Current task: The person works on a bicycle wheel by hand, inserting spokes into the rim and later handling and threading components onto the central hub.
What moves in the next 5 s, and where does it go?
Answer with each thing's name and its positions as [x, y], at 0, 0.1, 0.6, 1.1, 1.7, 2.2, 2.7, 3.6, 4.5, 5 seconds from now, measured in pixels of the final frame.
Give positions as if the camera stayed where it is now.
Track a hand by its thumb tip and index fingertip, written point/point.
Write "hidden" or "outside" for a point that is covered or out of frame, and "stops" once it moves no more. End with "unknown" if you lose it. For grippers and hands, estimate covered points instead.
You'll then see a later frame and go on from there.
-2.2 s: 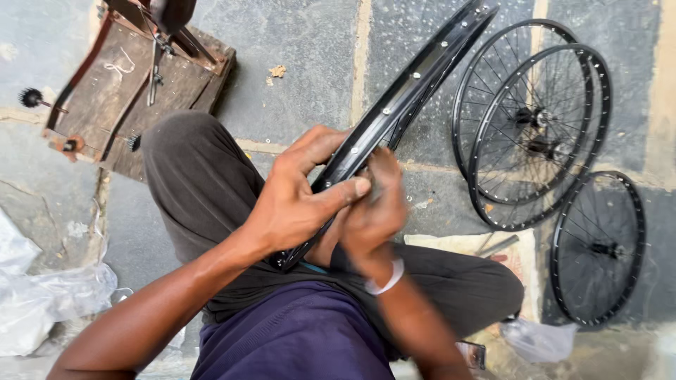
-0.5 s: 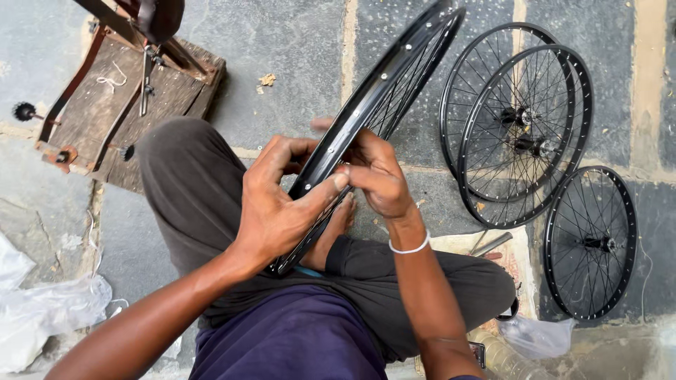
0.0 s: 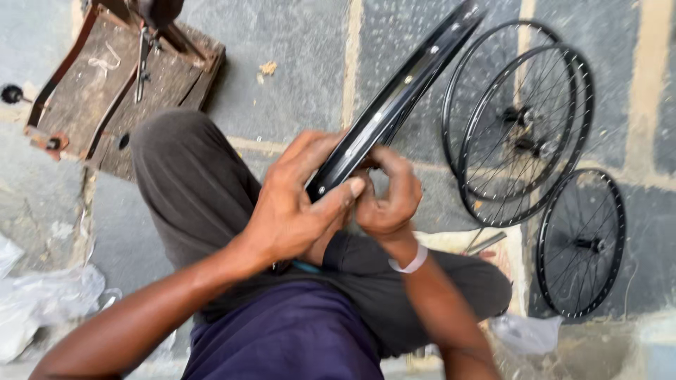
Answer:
black spoked bicycle wheel: [377, 129] [380, 131] [374, 132] [380, 137] [374, 138] [377, 151] [382, 141] [379, 155] [363, 139] [369, 145]
left hand: [355, 187]/[352, 141] [362, 183]/[350, 151] [355, 190]/[346, 138] [359, 203]/[356, 147] [336, 209]/[318, 159] [342, 223]/[341, 174] [329, 233]/[309, 179] [352, 195]/[334, 141] [342, 187]/[313, 133] [348, 202]/[340, 150]
right hand: [356, 161]/[372, 139] [360, 171]/[362, 142] [351, 171]/[365, 142] [339, 206]/[364, 175] [348, 206]/[340, 167] [344, 214]/[353, 189] [330, 179]/[350, 165] [347, 194]/[343, 152] [342, 168]/[363, 143] [330, 204]/[350, 173]

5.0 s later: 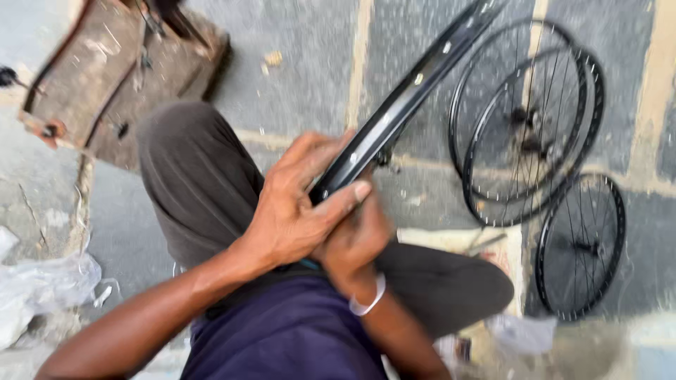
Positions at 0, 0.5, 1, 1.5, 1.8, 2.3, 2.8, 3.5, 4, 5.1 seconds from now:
black spoked bicycle wheel: [382, 132] [397, 145] [405, 157] [415, 165] [416, 162] [392, 133] [387, 137] [386, 138] [392, 136] [386, 136]
small round metal spoke wrench: hidden hidden [403, 171] [370, 162] [382, 194] hidden hidden hidden hidden hidden
left hand: [360, 191]/[352, 137] [357, 235]/[343, 181] [381, 194]/[375, 146] [377, 195]/[365, 157] [385, 198]/[379, 171] [378, 184]/[354, 157] [366, 193]/[365, 121] [362, 192]/[348, 159] [363, 200]/[352, 145] [367, 190]/[348, 161]
right hand: [341, 193]/[361, 161] [362, 159]/[385, 155] [407, 185]/[419, 165] [360, 172]/[374, 156] [379, 197]/[394, 177] [364, 158]/[373, 136] [409, 140]/[405, 122] [359, 178]/[351, 134] [345, 177]/[374, 158] [366, 165]/[369, 133]

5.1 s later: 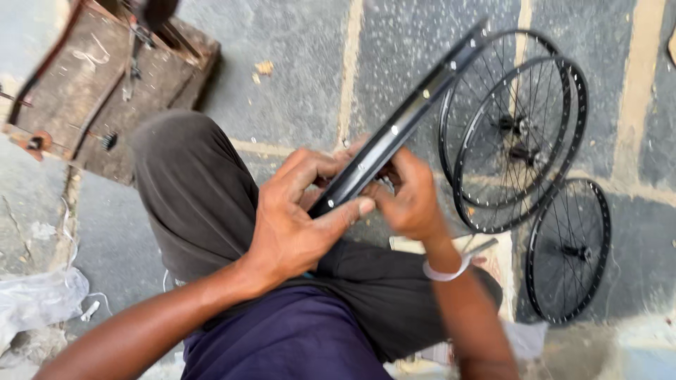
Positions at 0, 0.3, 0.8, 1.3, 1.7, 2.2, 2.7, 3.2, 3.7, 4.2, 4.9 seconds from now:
black spoked bicycle wheel: [382, 148] [377, 150] [387, 173] [389, 171] [382, 148] [364, 146] [374, 143] [388, 177] [395, 171] [393, 161] [374, 151]
small round metal spoke wrench: hidden hidden [338, 192] [345, 197] hidden hidden hidden [408, 167] [358, 178] hidden hidden
left hand: [365, 202]/[345, 173] [309, 192]/[319, 178] [331, 223]/[315, 179] [338, 226]/[325, 189] [349, 225]/[349, 189] [338, 212]/[318, 169] [348, 222]/[325, 178] [369, 207]/[370, 148] [353, 199]/[339, 171] [365, 217]/[364, 176] [352, 218]/[350, 155]
right hand: [362, 176]/[365, 144] [359, 169]/[367, 164] [346, 213]/[351, 182] [338, 201]/[350, 185] [346, 207]/[353, 182] [326, 184]/[338, 158] [338, 188]/[358, 162] [407, 169]/[405, 163] [360, 193]/[352, 156] [367, 197]/[376, 175] [379, 150]/[395, 137]

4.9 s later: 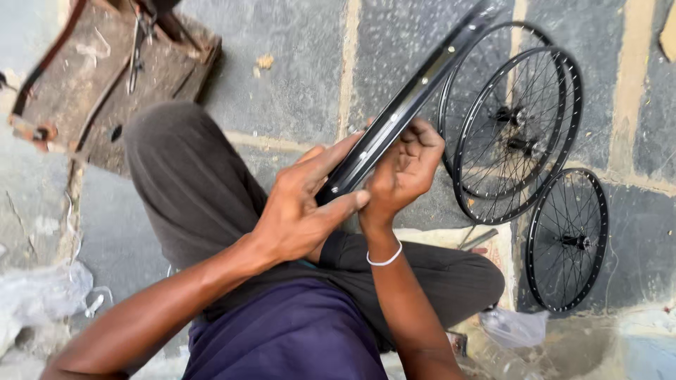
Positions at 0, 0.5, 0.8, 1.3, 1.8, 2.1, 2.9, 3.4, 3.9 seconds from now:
black spoked bicycle wheel: [386, 132] [390, 147] [398, 158] [391, 143] [398, 135] [401, 133] [400, 133] [403, 140] [412, 156]
small round metal spoke wrench: hidden [396, 157] [379, 157] hidden hidden hidden hidden hidden [414, 167]
left hand: [361, 201]/[360, 136] [358, 178]/[348, 120] [367, 196]/[363, 137] [373, 193]/[365, 148] [374, 196]/[370, 149] [379, 197]/[373, 139] [385, 196]/[384, 131] [385, 202]/[370, 153] [387, 202]/[384, 143]
right hand: [388, 134]/[405, 121] [403, 162]/[409, 154] [380, 155]/[389, 146] [369, 175]/[368, 133] [378, 173]/[381, 136] [371, 156]/[395, 143] [360, 192]/[383, 163] [376, 158]/[392, 137] [417, 171]/[426, 157]

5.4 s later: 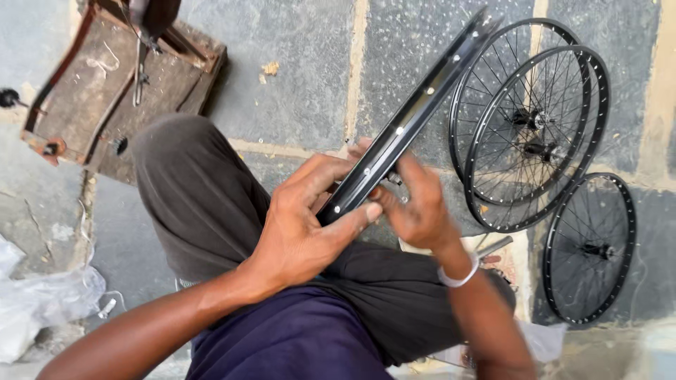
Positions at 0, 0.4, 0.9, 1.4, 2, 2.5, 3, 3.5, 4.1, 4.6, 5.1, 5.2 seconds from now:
black spoked bicycle wheel: [389, 146] [396, 142] [387, 147] [404, 150] [407, 166] [408, 151] [389, 148] [399, 144] [394, 147] [389, 154] [384, 155] [383, 154]
small round metal spoke wrench: hidden hidden hidden hidden [376, 171] [394, 189] hidden hidden hidden hidden hidden hidden
left hand: [375, 211]/[369, 177] [378, 205]/[361, 144] [375, 204]/[373, 144] [369, 232]/[365, 179] [371, 197]/[357, 157] [383, 210]/[370, 171] [373, 203]/[353, 173] [379, 208]/[365, 162] [375, 216]/[376, 165] [368, 212]/[363, 147] [363, 218]/[344, 175] [360, 216]/[335, 175]
right hand: [373, 183]/[382, 151] [367, 203]/[388, 170] [375, 173]/[388, 153] [387, 162]/[395, 156] [379, 197]/[371, 162] [372, 187]/[394, 174] [372, 182]/[366, 161] [400, 177]/[366, 148] [362, 214]/[381, 180] [371, 184]/[378, 163] [351, 180]/[365, 165] [353, 180]/[369, 166]

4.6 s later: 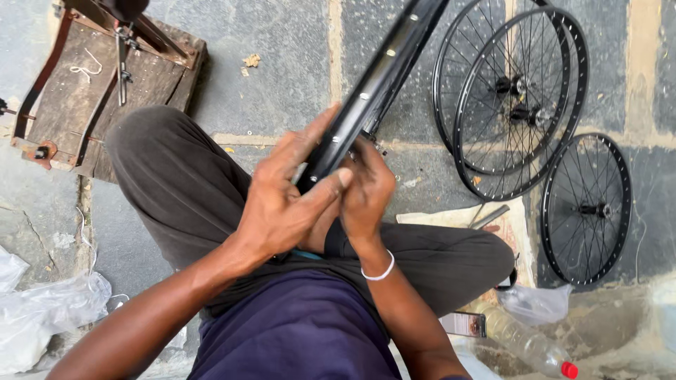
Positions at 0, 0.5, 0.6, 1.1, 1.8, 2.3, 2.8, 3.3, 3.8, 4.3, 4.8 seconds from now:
black spoked bicycle wheel: [355, 116] [348, 117] [348, 117] [361, 116] [353, 109] [356, 118] [349, 111] [354, 105] [366, 109] [361, 127] [368, 118]
left hand: [341, 180]/[327, 112] [336, 185]/[311, 143] [333, 184]/[303, 146] [344, 193]/[331, 130] [343, 179]/[322, 145] [346, 188]/[343, 138] [343, 172]/[317, 125] [351, 185]/[334, 126] [345, 201]/[309, 143] [344, 189]/[328, 121] [345, 179]/[313, 128]
right hand: [346, 154]/[353, 133] [323, 150]/[336, 135] [323, 149]/[340, 134] [379, 160]/[389, 140] [333, 162]/[333, 120] [317, 185]/[348, 153] [321, 139]/[331, 117] [346, 158]/[357, 112] [340, 145]/[361, 136] [342, 163]/[349, 137] [329, 151]/[355, 135]

